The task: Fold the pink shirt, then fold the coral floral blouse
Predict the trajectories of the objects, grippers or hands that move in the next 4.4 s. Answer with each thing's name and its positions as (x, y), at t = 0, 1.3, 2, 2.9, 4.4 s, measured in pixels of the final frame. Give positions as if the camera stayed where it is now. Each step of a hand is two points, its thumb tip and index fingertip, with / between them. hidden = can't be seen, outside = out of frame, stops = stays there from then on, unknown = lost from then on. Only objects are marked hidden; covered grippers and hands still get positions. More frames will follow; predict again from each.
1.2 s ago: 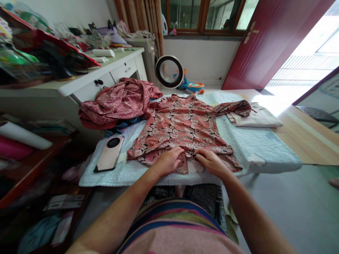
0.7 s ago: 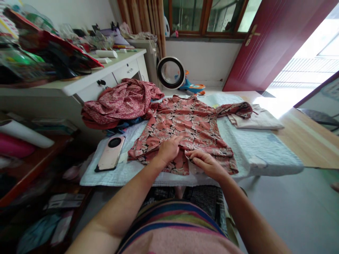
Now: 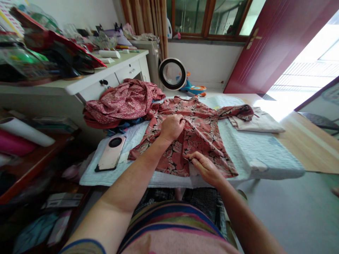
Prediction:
left hand: (183, 120)/(183, 122) (173, 168)/(176, 164) (176, 176)/(178, 178) (179, 170)/(186, 170) (186, 161)/(189, 159)
right hand: (192, 160)/(188, 162) (201, 168)/(199, 168) (221, 161)/(219, 159) (217, 158)/(215, 152) (233, 154)/(229, 155)

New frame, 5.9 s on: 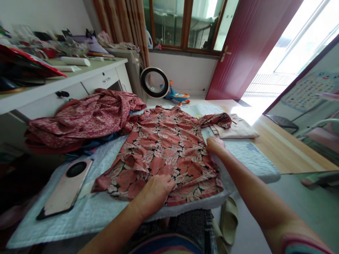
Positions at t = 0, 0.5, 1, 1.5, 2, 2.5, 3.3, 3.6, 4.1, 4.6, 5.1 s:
left hand: (168, 190)/(171, 192) (165, 193)/(169, 194) (163, 197)/(170, 198) (164, 197)/(169, 199) (210, 196)/(207, 187) (211, 183)/(213, 185) (224, 190)/(226, 191) (226, 192)/(227, 193) (216, 183)/(217, 176) (220, 189)/(222, 181) (132, 169)/(139, 168)
right hand: (206, 146)/(207, 145) (202, 135)/(203, 136) (201, 133)/(199, 131) (215, 163)/(213, 166) (221, 188)/(216, 181) (228, 187)/(221, 178) (236, 187)/(229, 191) (228, 185)/(227, 190) (230, 185)/(229, 193) (229, 184)/(232, 189) (193, 163)/(192, 157)

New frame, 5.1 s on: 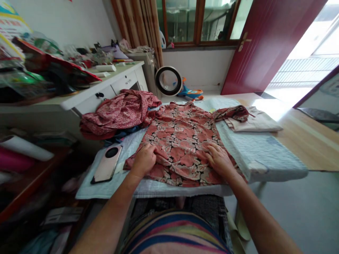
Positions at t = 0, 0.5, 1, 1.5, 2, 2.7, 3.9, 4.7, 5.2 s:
left hand: (152, 154)/(157, 154) (158, 158)/(156, 161) (151, 160)/(148, 151) (142, 155)/(142, 151) (135, 160)/(133, 160) (129, 159)/(129, 159) (160, 185)/(165, 178) (174, 183)/(176, 184) (171, 185)/(175, 186)
right hand: (205, 153)/(204, 148) (205, 153)/(205, 148) (205, 153)/(205, 149) (205, 154)/(206, 149) (205, 153)/(205, 146) (206, 156)/(206, 150) (175, 176)/(172, 178) (182, 181)/(180, 184) (182, 170)/(177, 166)

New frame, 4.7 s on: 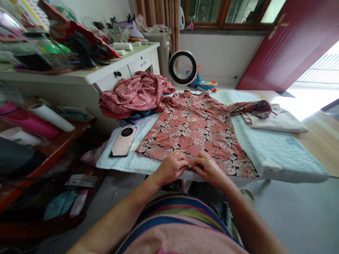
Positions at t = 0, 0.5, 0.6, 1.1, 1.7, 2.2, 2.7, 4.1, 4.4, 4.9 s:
left hand: (187, 167)/(188, 169) (183, 169)/(187, 170) (180, 167)/(183, 167) (150, 140)/(146, 140) (144, 137)/(146, 134) (156, 128)/(154, 131) (155, 129)/(151, 130) (184, 154)/(186, 153) (189, 166)/(191, 167) (206, 176)/(207, 172)
right hand: (194, 166)/(192, 169) (195, 157)/(190, 153) (190, 159)/(187, 151) (187, 161)/(186, 151) (197, 154)/(196, 146) (216, 151)/(215, 144) (246, 152)/(240, 148) (228, 161)/(224, 161) (233, 167)/(231, 170) (227, 169)/(222, 171)

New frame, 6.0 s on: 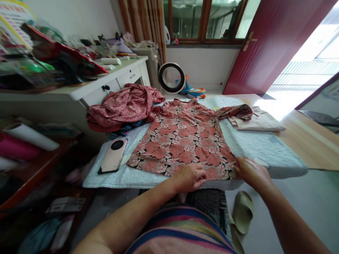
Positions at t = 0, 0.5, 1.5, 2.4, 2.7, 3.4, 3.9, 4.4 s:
left hand: (205, 182)/(204, 181) (134, 147)/(137, 145) (136, 156)/(138, 157) (164, 153)/(165, 148) (162, 154)/(161, 153) (178, 136)/(178, 132) (177, 134)/(177, 128) (150, 124)/(150, 122)
right hand: (237, 166)/(237, 168) (227, 151)/(228, 151) (206, 157)/(206, 152) (203, 154)/(203, 146) (211, 150)/(212, 149) (195, 130)/(196, 128) (207, 123)/(207, 122) unknown

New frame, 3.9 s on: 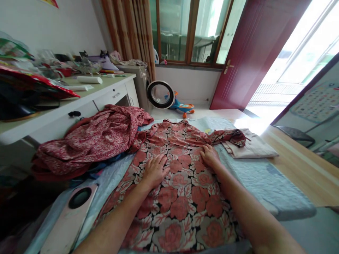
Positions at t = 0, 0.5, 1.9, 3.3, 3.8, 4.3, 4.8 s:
left hand: (168, 168)/(167, 159) (134, 155)/(134, 152) (133, 160)/(131, 164) (128, 174)/(122, 173) (170, 151)/(171, 149) (169, 140)/(169, 139) (174, 140)/(170, 137)

